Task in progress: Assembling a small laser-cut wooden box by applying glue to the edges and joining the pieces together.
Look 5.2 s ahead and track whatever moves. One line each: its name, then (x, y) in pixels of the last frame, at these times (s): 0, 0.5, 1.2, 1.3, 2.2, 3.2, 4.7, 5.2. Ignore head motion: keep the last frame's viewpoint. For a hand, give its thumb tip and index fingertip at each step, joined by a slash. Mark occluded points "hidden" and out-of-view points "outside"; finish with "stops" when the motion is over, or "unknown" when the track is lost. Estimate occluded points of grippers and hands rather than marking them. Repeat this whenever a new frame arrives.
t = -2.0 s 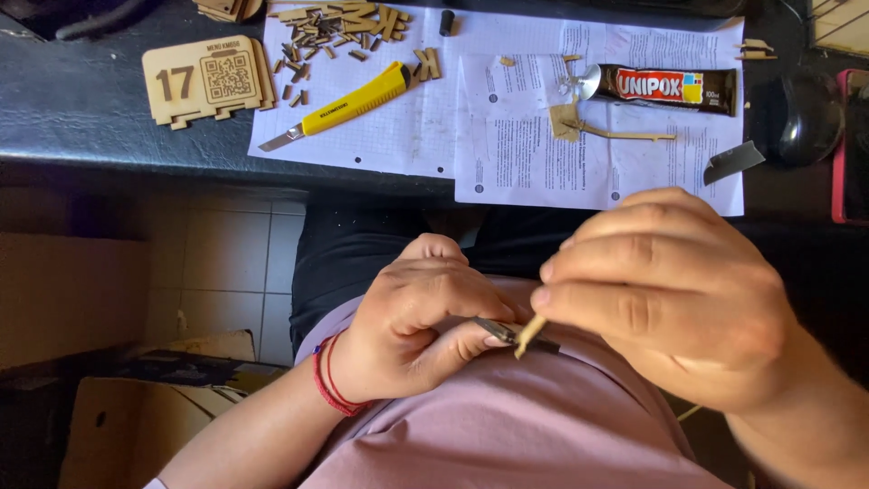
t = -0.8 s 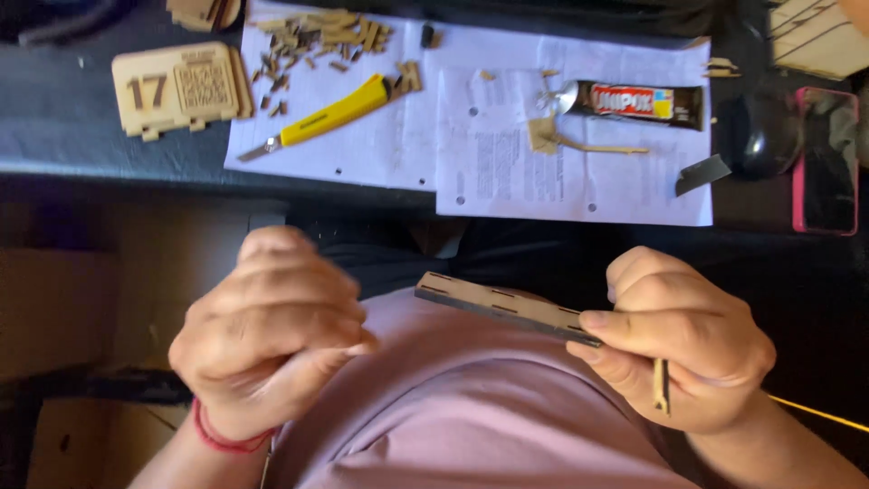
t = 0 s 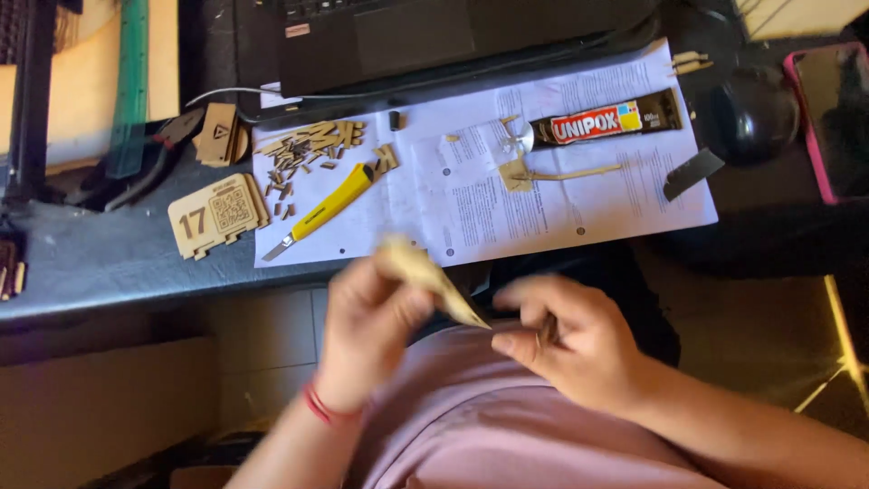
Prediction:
slotted wooden base plate: (432, 283) (446, 232) stops
short notched wooden strip: (547, 329) (512, 234) (470, 123) stops
thin wooden glue applicator stick: (570, 174) (570, 174) (570, 174) (570, 174) (548, 171) (562, 167) (556, 138) (592, 238)
wooden panel with 17 and QR code: (215, 216) (215, 216) (215, 216) (215, 216) (156, 233) (247, 383) (341, 338) (428, 317)
left hand: (427, 296)/(432, 290) (446, 223)/(450, 219) (202, 270)/(222, 258) (188, 252)/(191, 241) (122, 217)/(128, 203) (237, 373)/(248, 367) (325, 325)/(326, 306) (406, 297)/(408, 278)
right hand: (499, 340)/(503, 304) (543, 158)/(530, 150) (507, 104)/(500, 86) (556, 115)/(550, 92) (566, 176)/(564, 176) (580, 187)/(562, 162) (565, 159)/(542, 166) (615, 264)/(580, 267)

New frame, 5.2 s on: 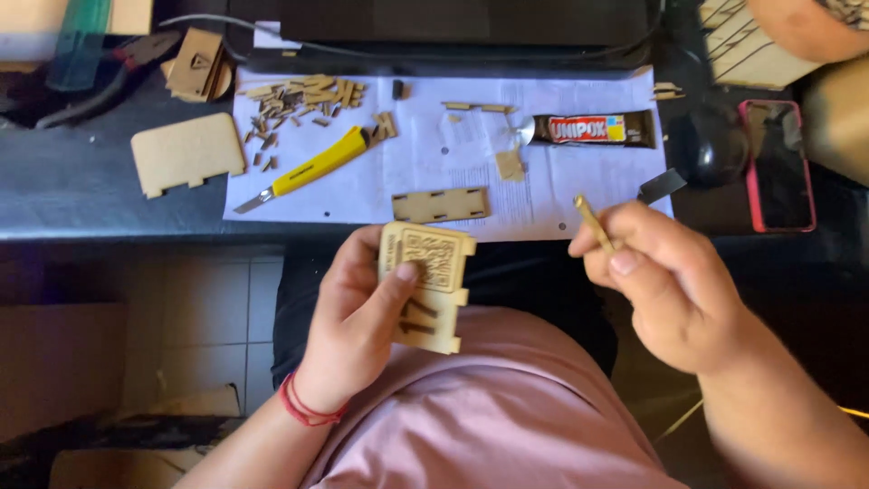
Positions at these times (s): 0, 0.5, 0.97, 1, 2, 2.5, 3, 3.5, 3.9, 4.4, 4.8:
thin wooden glue applicator stick: (596, 227) (528, 269) (522, 275) (523, 274) (525, 277) (531, 277) (533, 280) (537, 269) (537, 269) (520, 316) (517, 326)
wooden panel with 17 and QR code: (424, 288) (445, 300) (445, 300) (444, 301) (450, 307) (448, 306) (451, 308) (453, 309) (455, 307) (452, 301) (452, 300)
left hand: (405, 266)/(406, 248) (431, 284)/(432, 244) (431, 286)/(431, 244) (431, 287)/(431, 244) (438, 293)/(438, 250) (439, 294)/(436, 247) (439, 293)/(438, 249) (443, 296)/(441, 249) (444, 294)/(439, 249) (441, 284)/(440, 243) (442, 284)/(439, 244)
right hand: (617, 251)/(578, 254) (562, 273)/(538, 259) (570, 271)/(542, 262) (573, 272)/(544, 263) (569, 269)/(545, 261) (578, 277)/(545, 264) (575, 281)/(550, 270) (578, 265)/(555, 262) (582, 270)/(555, 263) (557, 308)/(528, 296) (556, 329)/(532, 310)

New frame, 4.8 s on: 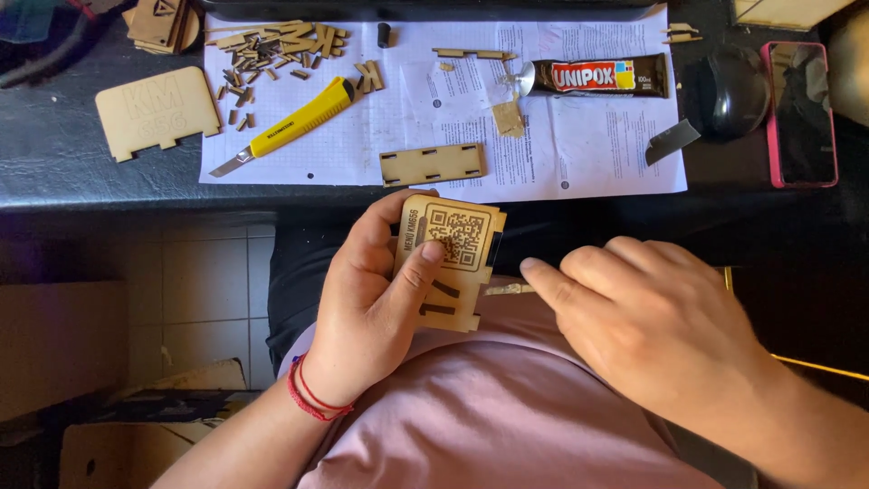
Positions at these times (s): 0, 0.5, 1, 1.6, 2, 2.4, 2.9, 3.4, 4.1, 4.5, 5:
thin wooden glue applicator stick: (516, 288) (512, 275) (513, 278) (516, 275) (515, 273) (508, 314) (503, 307) (509, 294) (509, 303) (511, 315) (519, 309)
wooden panel with 17 and QR code: (445, 262) (445, 263) (447, 261) (446, 263) (450, 262) (443, 249) (443, 245) (448, 247) stops
left hand: (434, 244)/(431, 202) (434, 246)/(431, 200) (435, 243)/(434, 200) (435, 245)/(433, 199) (440, 245)/(438, 199) (431, 227)/(429, 190) (432, 225)/(424, 186) (436, 225)/(430, 186) stops
right hand: (558, 291)/(532, 271) (561, 277)/(530, 263) (563, 274)/(528, 266) (572, 256)/(531, 261) (574, 254)/(530, 260) (543, 304)/(524, 300) (537, 312)/(521, 297) (551, 288)/(529, 281) (551, 311)/(530, 290) (549, 309)/(525, 306) (552, 305)/(527, 302)

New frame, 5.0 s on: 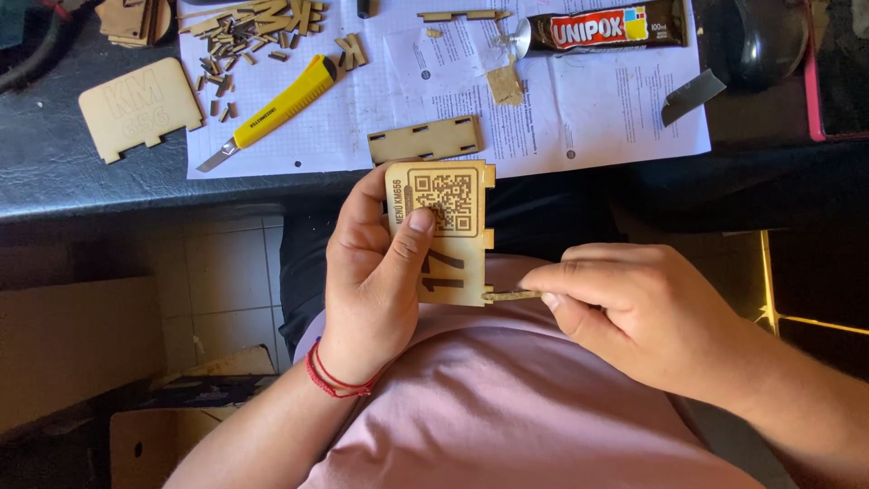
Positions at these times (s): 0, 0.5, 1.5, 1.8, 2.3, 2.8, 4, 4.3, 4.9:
thin wooden glue applicator stick: (515, 295) (505, 299) (515, 57) (512, 74) (528, 56) (524, 195) (491, 281) (490, 285) (543, 225)
wooden panel with 17 and QR code: (437, 232) (434, 232) (384, 243) (382, 244) (392, 242) (397, 233) stops
left hand: (422, 212)/(416, 170) (419, 211)/(416, 168) (360, 231)/(354, 188) (358, 229)/(352, 190) (367, 227)/(365, 190) (369, 217)/(368, 182) (382, 212)/(373, 168) (381, 211)/(373, 167) (368, 212)/(325, 150)
right hand: (550, 289)/(524, 287) (536, 288)/(524, 281) (554, 77)/(548, 102) (529, 79)/(514, 74) (547, 78)/(531, 61) (557, 223)/(528, 186) (531, 278)/(512, 248) (524, 282)/(509, 256) (594, 238)/(559, 206)

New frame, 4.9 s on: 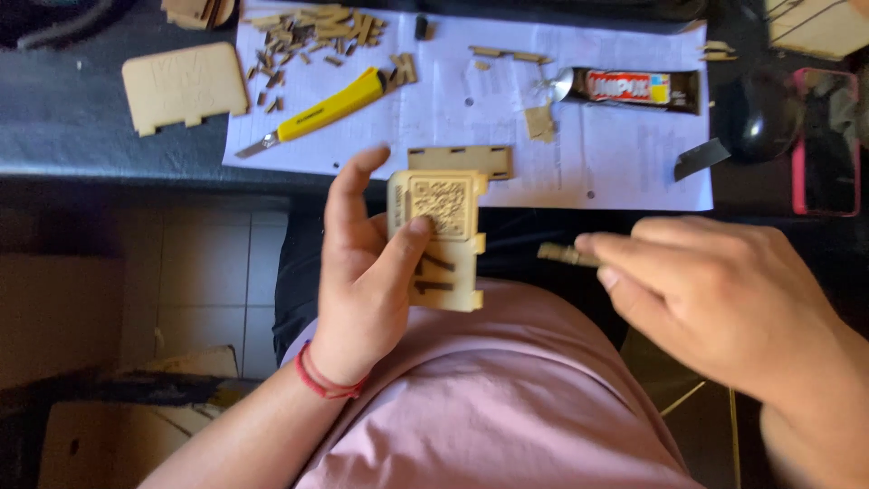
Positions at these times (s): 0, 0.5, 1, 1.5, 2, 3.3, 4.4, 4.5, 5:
thin wooden glue applicator stick: (570, 255) (579, 122) (553, 108) (547, 109) (573, 107) (552, 215) (536, 270) stops
wooden panel with 17 and QR code: (436, 240) (349, 287) (327, 249) (326, 251) (366, 237) (461, 249) (464, 249) (466, 249) (471, 253)
left hand: (417, 221)/(381, 156) (330, 309)/(345, 244) (336, 267)/(344, 237) (334, 269)/(341, 257) (353, 255)/(373, 242) (445, 256)/(424, 291) (449, 256)/(429, 291) stops
right hand: (618, 273)/(587, 240) (591, 151)/(584, 112) (569, 131)/(562, 112) (565, 123)/(557, 109) (601, 114)/(575, 109) (580, 217)/(583, 217) (576, 263)/(564, 265) (574, 258)/(566, 261) (566, 264)/(567, 265)

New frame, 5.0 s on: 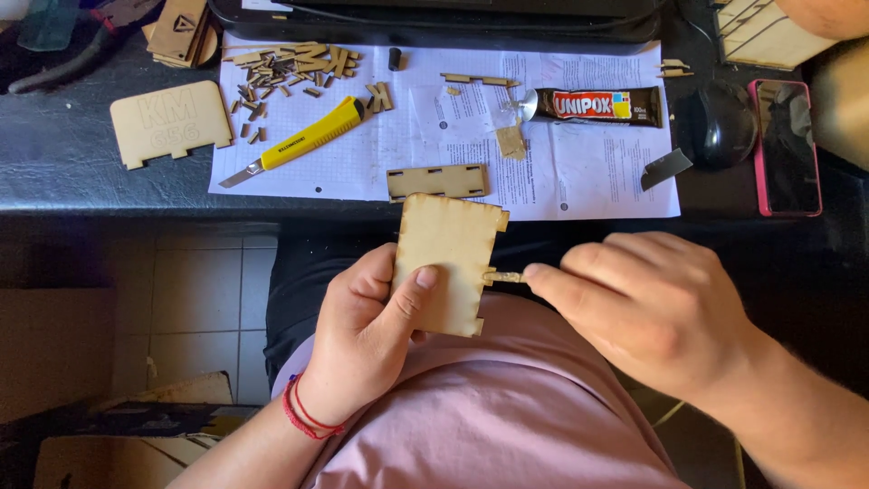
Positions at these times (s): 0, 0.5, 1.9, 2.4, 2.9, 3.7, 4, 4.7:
thin wooden glue applicator stick: (511, 277) (532, 259) (534, 224) (526, 234) (545, 293) (496, 314) (494, 298) (492, 324)
wooden panel with 17 and QR code: (447, 265) (442, 269) (439, 267) (443, 268) (440, 262) (432, 247) stops
left hand: (429, 270)/(413, 305) (422, 275)/(415, 302) (422, 278)/(416, 302) (427, 280)/(414, 307) (422, 269)/(414, 299) (417, 256)/(419, 282) (418, 257)/(417, 284) (418, 257)/(414, 289)
right hand: (535, 271)/(535, 272) (566, 253)/(565, 255) (567, 217)/(567, 226) (562, 231)/(554, 236) (587, 288)/(561, 285) (527, 315)/(521, 310) (524, 291)/(519, 294) (527, 325)/(519, 320)

